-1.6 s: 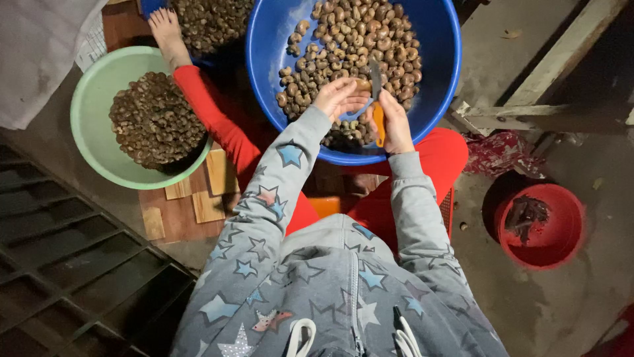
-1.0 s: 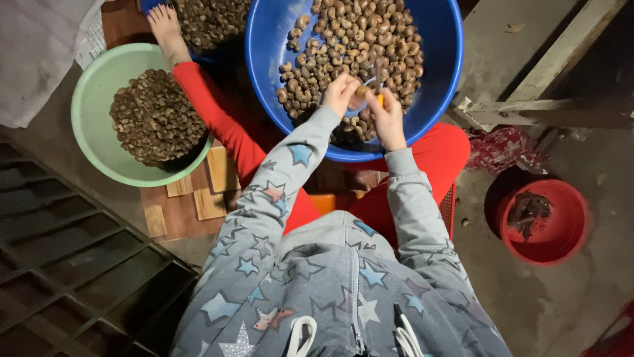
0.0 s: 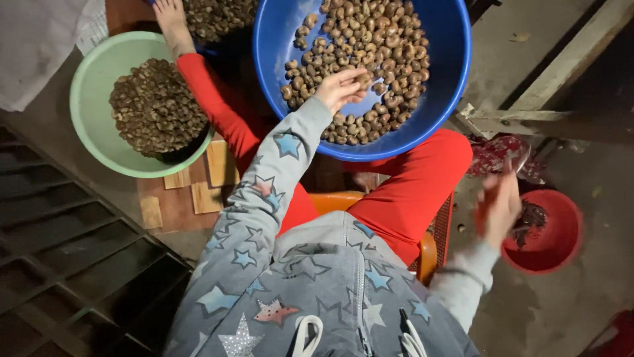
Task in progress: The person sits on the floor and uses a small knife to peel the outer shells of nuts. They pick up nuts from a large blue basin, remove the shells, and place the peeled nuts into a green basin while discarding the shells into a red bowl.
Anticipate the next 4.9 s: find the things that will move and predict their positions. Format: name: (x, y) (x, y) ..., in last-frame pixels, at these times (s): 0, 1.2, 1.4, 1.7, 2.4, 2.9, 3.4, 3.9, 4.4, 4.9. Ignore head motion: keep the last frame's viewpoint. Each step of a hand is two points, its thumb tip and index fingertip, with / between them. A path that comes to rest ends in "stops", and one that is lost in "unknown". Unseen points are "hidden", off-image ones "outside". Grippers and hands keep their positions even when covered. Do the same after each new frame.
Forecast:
small knife with orange handle: (511, 178) (373, 98) (376, 94) (375, 95) (381, 94) (372, 98) (379, 95) (412, 92) (477, 222) (366, 93)
small brown nut: (365, 79) (361, 81) (364, 78) (364, 80) (366, 77) (361, 76) (364, 76) (389, 90) hidden hidden
left hand: (363, 81)/(365, 67) (361, 78)/(360, 70) (364, 80)/(364, 67) (363, 87)/(363, 69) (360, 78)/(366, 70) (359, 79)/(362, 67) (357, 77)/(364, 68) (352, 68)/(351, 68) (351, 98)/(359, 84) (351, 80)/(353, 67)
right hand: (506, 172)/(485, 178) (381, 87)/(372, 75) (385, 85)/(376, 74) (382, 87)/(375, 76) (389, 85)/(381, 74) (378, 89)/(375, 72) (387, 86)/(378, 74) (396, 89)/(398, 82) (469, 217)/(463, 226) (372, 83)/(369, 69)

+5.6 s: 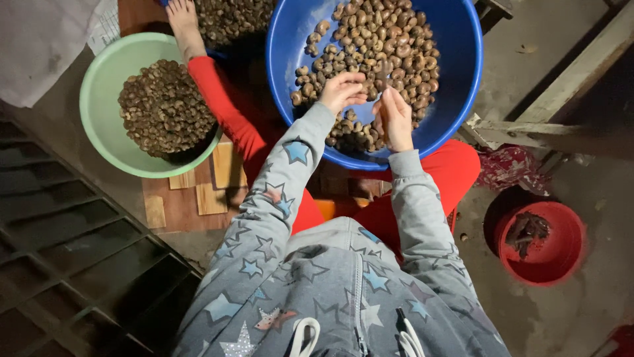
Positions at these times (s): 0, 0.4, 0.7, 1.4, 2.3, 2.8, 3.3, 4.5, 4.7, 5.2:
small knife with orange handle: (383, 99) (370, 102) (371, 100) (378, 99) (378, 102) (373, 102) (373, 103) (388, 96) (374, 105) (375, 100)
left hand: (362, 84)/(364, 76) (365, 86)/(364, 76) (361, 79)/(360, 72) (365, 84)/(364, 76) (368, 88)/(363, 81) (369, 93)/(364, 90) (371, 92)/(364, 91) (366, 89)/(368, 80) stops
right hand: (388, 92)/(381, 82) (373, 96)/(374, 79) (378, 93)/(373, 81) (384, 92)/(376, 84) (385, 91)/(377, 84) (380, 94)/(375, 82) (381, 94)/(376, 83) (392, 89)/(382, 84) (381, 92)/(377, 79) (383, 92)/(377, 79)

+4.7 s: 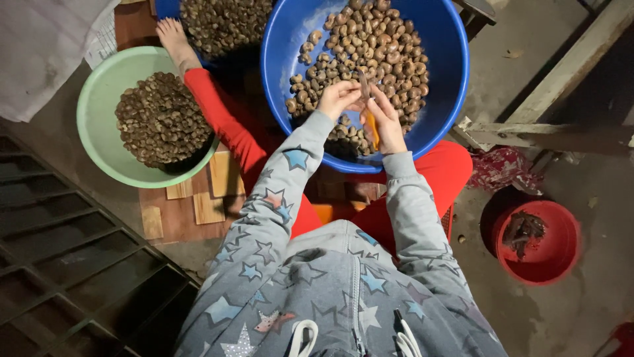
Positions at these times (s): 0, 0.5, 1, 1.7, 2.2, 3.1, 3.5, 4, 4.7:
small knife with orange handle: (369, 109) (369, 105) (371, 105) (370, 103) (505, 193) (358, 105) (361, 105) stops
left hand: (360, 93)/(360, 84) (353, 84)/(358, 84) (357, 87)/(359, 80) (351, 100)/(354, 94) (349, 100)/(350, 97) (353, 90)/(353, 76) (354, 93)/(355, 75) (346, 84)/(344, 75) (350, 81)/(350, 77)
right hand: (375, 97)/(370, 84) (377, 97)/(370, 84) (381, 92)/(373, 81) (357, 103)/(363, 104) (482, 191)/(486, 188) (362, 93)/(362, 80) (367, 95)/(363, 82) (373, 94)/(366, 84) (369, 94)/(365, 79)

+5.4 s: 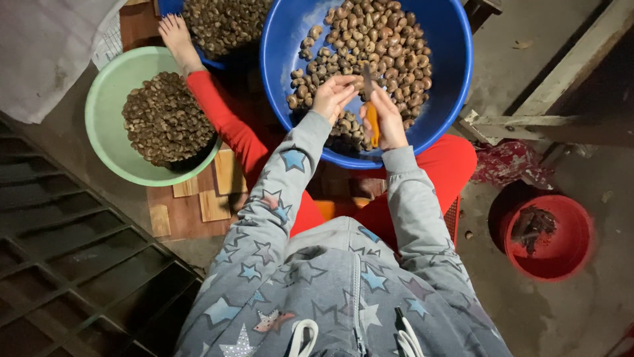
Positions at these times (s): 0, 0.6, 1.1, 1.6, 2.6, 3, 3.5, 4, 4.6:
small knife with orange handle: (369, 103) (363, 108) (368, 103) (369, 103) (476, 142) (508, 211) (371, 100) (383, 94) (378, 99)
left hand: (353, 86)/(352, 78) (350, 81)/(350, 72) (354, 86)/(355, 74) (354, 88)/(355, 76) (348, 116)/(349, 116) (354, 124)/(352, 126) (359, 88)/(359, 73) (365, 87)/(366, 78) (365, 81)/(370, 79)
right hand: (376, 92)/(370, 80) (367, 98)/(361, 84) (373, 94)/(368, 81) (376, 93)/(369, 82) (451, 150)/(455, 132) (492, 213)/(500, 198) (376, 91)/(372, 79) (389, 92)/(384, 80) (385, 92)/(381, 80)

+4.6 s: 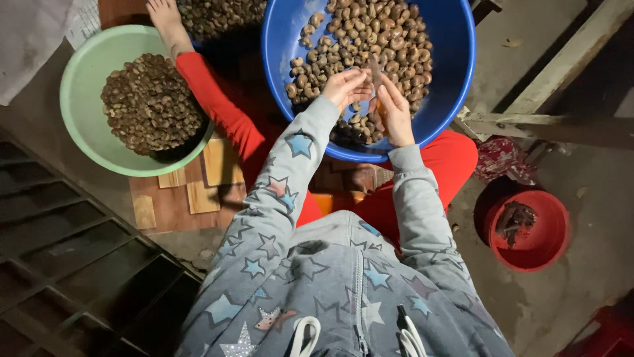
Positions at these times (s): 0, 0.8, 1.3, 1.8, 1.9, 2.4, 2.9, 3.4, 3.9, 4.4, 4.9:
small knife with orange handle: (378, 92) (380, 94) (387, 92) (377, 95) (379, 94) (386, 89) (384, 89) (377, 93) (394, 83) (396, 84) (374, 80)
left hand: (365, 73)/(370, 70) (366, 71)/(364, 74) (367, 75)/(363, 78) (362, 77)/(363, 65) (362, 77)/(364, 64) (366, 78)/(372, 70) (362, 72)/(368, 69) (366, 76)/(372, 64) (365, 70)/(371, 64) (368, 90)/(367, 83) (362, 54)/(370, 73)
right hand: (387, 85)/(382, 72) (391, 86)/(382, 77) (394, 84)/(384, 76) (384, 87)/(378, 70) (387, 86)/(380, 72) (383, 87)/(378, 71) (393, 82)/(382, 71) (387, 84)/(383, 70) (405, 77)/(388, 75) (409, 77)/(389, 75) (368, 87)/(366, 76)

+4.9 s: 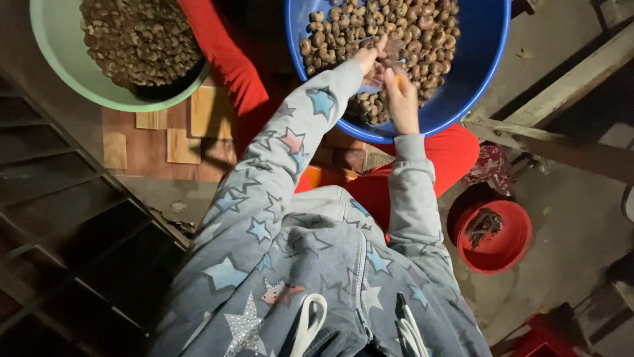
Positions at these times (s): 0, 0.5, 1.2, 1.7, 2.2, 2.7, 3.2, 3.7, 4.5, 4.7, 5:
small knife with orange handle: (395, 67) (391, 81) (405, 68) (455, 93) (485, 203) (445, 107) (393, 87) (393, 89) (394, 88) (387, 89) (380, 85)
left hand: (385, 37)/(387, 60) (374, 25)/(398, 43) (380, 22)/(402, 43) (388, 51)/(384, 61) (391, 92)/(395, 90) (381, 92)/(389, 86) (380, 69)/(390, 52) (381, 75)/(391, 54) (383, 65)/(386, 51) (379, 61)/(383, 49) (374, 75)/(384, 52)
right hand: (389, 73)/(387, 61) (398, 71)/(394, 57) (397, 66)/(399, 53) (425, 96)/(437, 87) (471, 200)/(472, 197) (449, 111)/(435, 107) (403, 79)/(394, 66) (402, 80)/(400, 62) (402, 82)/(398, 65) (397, 81)/(388, 69) (380, 86)/(382, 67)

